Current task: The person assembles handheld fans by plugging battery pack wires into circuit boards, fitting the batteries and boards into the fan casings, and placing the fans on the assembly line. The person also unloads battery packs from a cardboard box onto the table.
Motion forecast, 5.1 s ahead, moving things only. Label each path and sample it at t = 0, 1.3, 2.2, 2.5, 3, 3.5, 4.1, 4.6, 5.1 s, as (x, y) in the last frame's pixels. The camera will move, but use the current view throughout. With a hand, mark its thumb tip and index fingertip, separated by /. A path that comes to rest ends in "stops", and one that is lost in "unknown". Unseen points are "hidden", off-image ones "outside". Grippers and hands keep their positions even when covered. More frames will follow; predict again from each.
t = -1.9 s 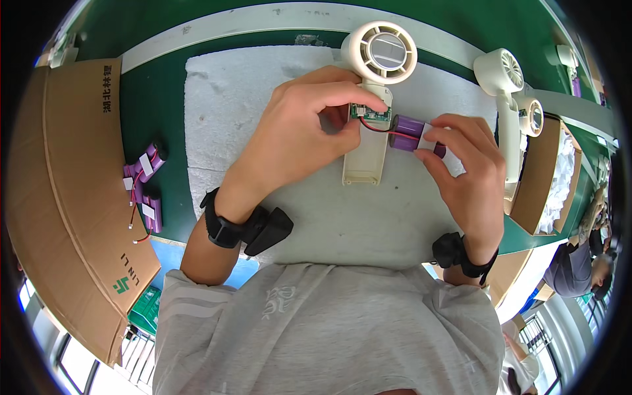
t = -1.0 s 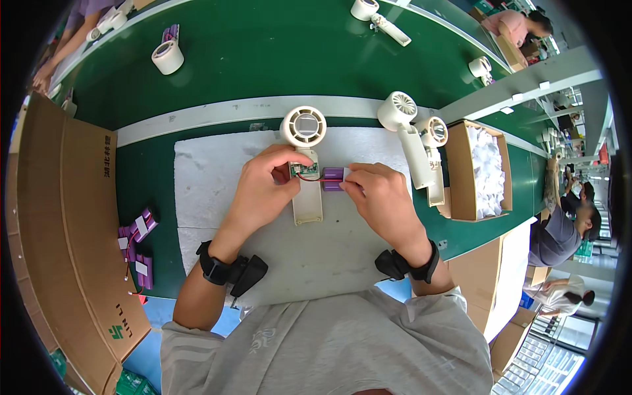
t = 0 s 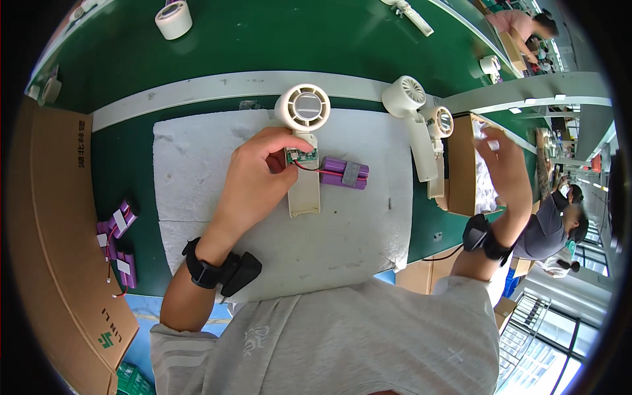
white handheld fan casing: (303, 148) (257, 183) (262, 173) (258, 157) (258, 159) (255, 160) (251, 161) (257, 160) (258, 162)
purple battery pack: (345, 173) (345, 173) (337, 213) (334, 211) (308, 220) (301, 201) (296, 192) (284, 191) (279, 188)
white handheld fan casing: hidden (207, 64) (154, 123) stops
left hand: (289, 165)/(306, 146) (297, 159)/(309, 141) (292, 171)/(308, 150) (294, 176)/(305, 151) (296, 174)/(303, 152) (291, 171)/(306, 152) (294, 169)/(304, 152) (294, 181)/(305, 152) (294, 186)/(306, 145)
right hand: (479, 134)/(481, 127) (234, 75)/(253, 67) (342, 219)/(314, 162) (353, 249)/(312, 174) (317, 242)/(299, 202) (314, 230)/(310, 189) (313, 218)/(309, 184) (308, 216)/(313, 185) (309, 209)/(304, 159)

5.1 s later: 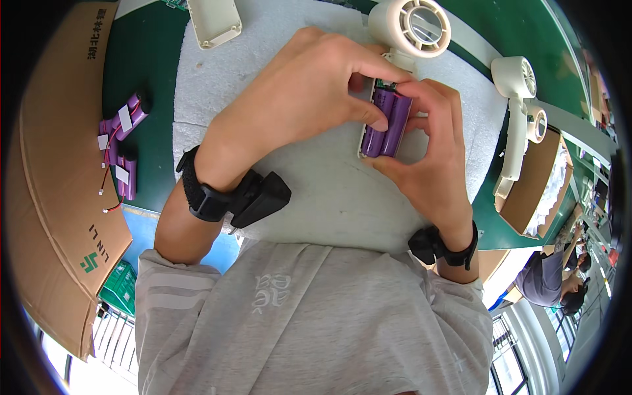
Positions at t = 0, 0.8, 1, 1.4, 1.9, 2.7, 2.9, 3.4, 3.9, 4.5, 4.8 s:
white handheld fan casing: (398, 69) (383, 65) hidden hidden hidden hidden hidden hidden hidden hidden hidden
purple battery pack: (386, 123) (373, 139) hidden hidden hidden hidden hidden hidden hidden hidden hidden
white handheld fan casing: (213, 16) (213, 16) (213, 16) outside (438, 107) (388, 151) (393, 143) (409, 109) stops
small green circuit board: (176, 4) (176, 4) (176, 4) (280, 18) (412, 83) (400, 84) (397, 84) (390, 85) (381, 113) (383, 116) (378, 119)
purple battery pack: (127, 118) (127, 118) (127, 118) (127, 118) (127, 118) (142, 101) (147, 102) (484, 131) (452, 148) (424, 161) (420, 162)
white adhesive backing paper: (125, 118) (125, 118) (125, 118) (125, 118) (125, 118) (143, 100) (148, 97) hidden hidden hidden hidden
left hand: (374, 121)/(409, 79) (387, 72)/(408, 38) (378, 28)/(379, 3) outside (420, 88)/(419, 68) (374, 114)/(384, 74) (389, 116)/(403, 83) (400, 114)/(405, 98) (374, 128)/(388, 116) (371, 129)/(391, 110) (366, 132)/(387, 121)
right hand: (375, 154)/(401, 95) (395, 122)/(405, 71) (420, 9)/outside outside (444, 137)/(452, 115) (157, 103)/(147, 81) (168, 105)/(162, 73) (448, 128)/(462, 118) (420, 128)/(438, 120) (392, 146)/(411, 133) (395, 152)/(409, 136)

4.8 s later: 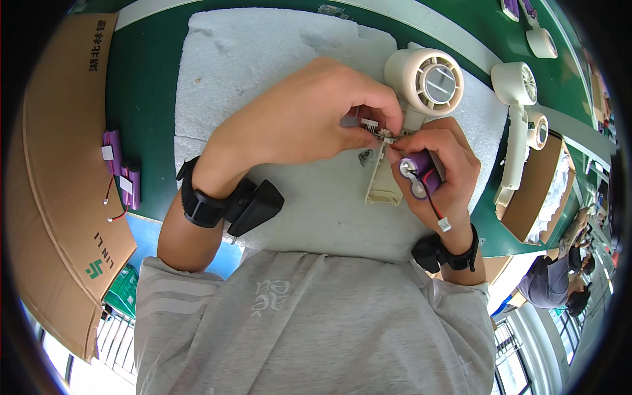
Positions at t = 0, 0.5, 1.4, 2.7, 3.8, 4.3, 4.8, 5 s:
small green circuit board: (378, 129) (377, 131) (380, 132) (393, 121) (411, 124) (415, 125) stops
purple battery pack: (420, 173) (412, 174) (465, 169) (439, 179) (437, 171) (438, 163) (435, 163) (439, 167)
left hand: (366, 142)/(387, 131) (354, 133)/(376, 138) (371, 155)/(391, 144) (378, 145)/(404, 117) (382, 130)/(419, 113) (376, 122)/(404, 114) (387, 137)/(414, 118) (388, 143)/(410, 113)
right hand: (396, 162)/(409, 146) (390, 155)/(401, 146) (441, 167)/(453, 157) (407, 155)/(404, 141) (402, 143)/(423, 116) (397, 136)/(425, 111) (406, 133)/(425, 112) (412, 136)/(429, 121)

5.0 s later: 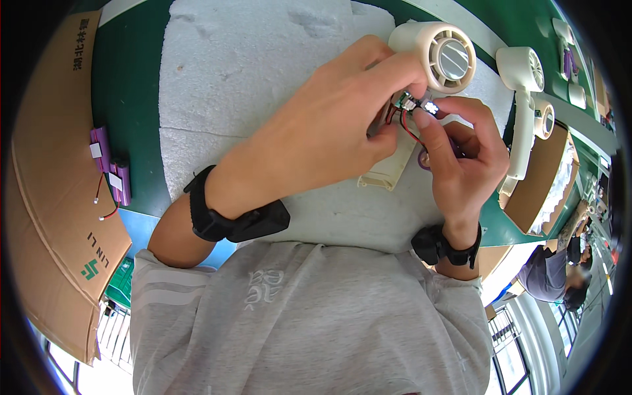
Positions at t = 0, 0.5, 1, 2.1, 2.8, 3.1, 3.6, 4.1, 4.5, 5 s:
white handheld fan casing: (412, 107) (411, 105) (409, 105) (408, 99) (395, 69) (389, 69) (388, 61) (389, 67) (391, 63) (390, 69)
small green circuit board: (418, 105) (411, 115) (409, 114) (404, 109) (392, 74) (383, 80) (383, 70) (386, 74) (389, 73) (388, 82)
purple battery pack: (441, 153) (448, 153) (447, 154) (435, 157) (428, 119) (418, 124) (423, 119) (426, 136) (422, 128) (419, 176)
left hand: (386, 127)/(410, 95) (382, 127)/(412, 96) (378, 115)/(408, 97) (383, 108)/(420, 106) (361, 83)/(406, 75) (360, 86)/(396, 76) (362, 80)/(397, 69) (368, 82)/(397, 68) (366, 80)/(403, 65) (365, 101)/(403, 77)
right hand: (412, 119)/(430, 104) (421, 128)/(429, 112) (416, 128)/(428, 112) (423, 169)/(436, 134) (441, 141)/(447, 131) (421, 144)/(424, 136) (428, 132)/(434, 129) (546, 162)/(553, 151) (414, 134)/(421, 89) (417, 229)/(399, 126)

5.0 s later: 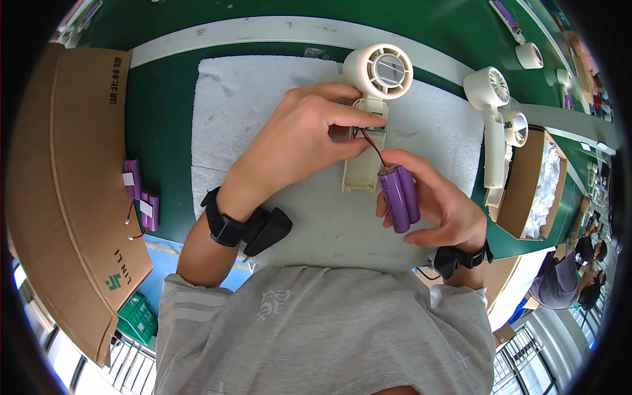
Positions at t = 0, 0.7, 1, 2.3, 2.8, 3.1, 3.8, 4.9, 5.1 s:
white handheld fan casing: (370, 116) (367, 114) (366, 114) (365, 111) (367, 108) (365, 110) outside (431, 2) (431, 2)
small green circuit board: (370, 126) (374, 126) (373, 125) (366, 117) (370, 108) (368, 111) hidden hidden hidden
purple battery pack: (400, 197) (364, 187) (367, 176) (363, 154) (365, 150) (362, 152) (424, 21) stops
white handheld fan casing: hidden hidden hidden hidden hidden hidden outside outside (372, 70)
left hand: (354, 144)/(381, 120) (361, 139)/(378, 119) (359, 135)/(376, 119) (356, 151)/(376, 113) (366, 148)/(382, 109) (362, 153)/(380, 111) (370, 105)/(384, 65) (373, 56)/(360, 31) (404, 77)/(386, 48)
right hand: (405, 242)/(380, 160) (366, 213)/(361, 168) (367, 202)/(371, 167) (363, 183)/(379, 162) (366, 171)/(383, 114) (365, 179)/(374, 123) (426, 62)/(438, 31) outside (419, 29)/(416, 46)

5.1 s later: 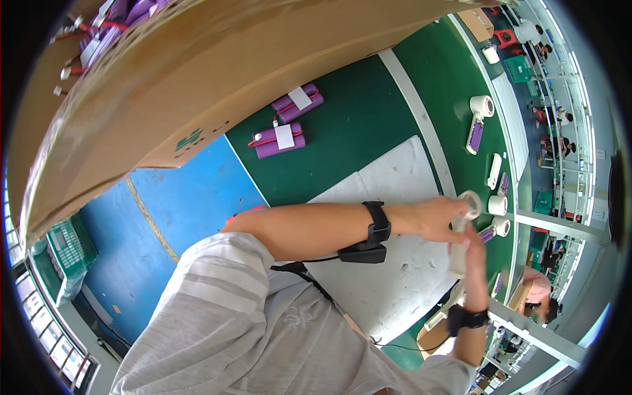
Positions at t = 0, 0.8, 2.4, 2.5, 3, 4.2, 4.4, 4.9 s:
white handheld fan casing: (462, 232) (410, 260) (431, 253) stops
purple battery pack: (279, 140) (281, 151) (423, 276) (418, 276) (421, 273) (430, 280) stops
left hand: (459, 241)/(460, 222) (465, 246)/(471, 234) (407, 249)/(419, 252) (408, 245)/(422, 251) (407, 251)/(421, 256) (414, 256)/(420, 252) (412, 255)/(423, 251) (415, 255)/(431, 250)
right hand: (470, 223)/(458, 226) (297, 156)/(289, 134) (407, 267)/(420, 262) (406, 266)/(419, 263) (409, 265)/(421, 261) (414, 265)/(419, 263) (415, 265)/(421, 260) (416, 265)/(424, 261)

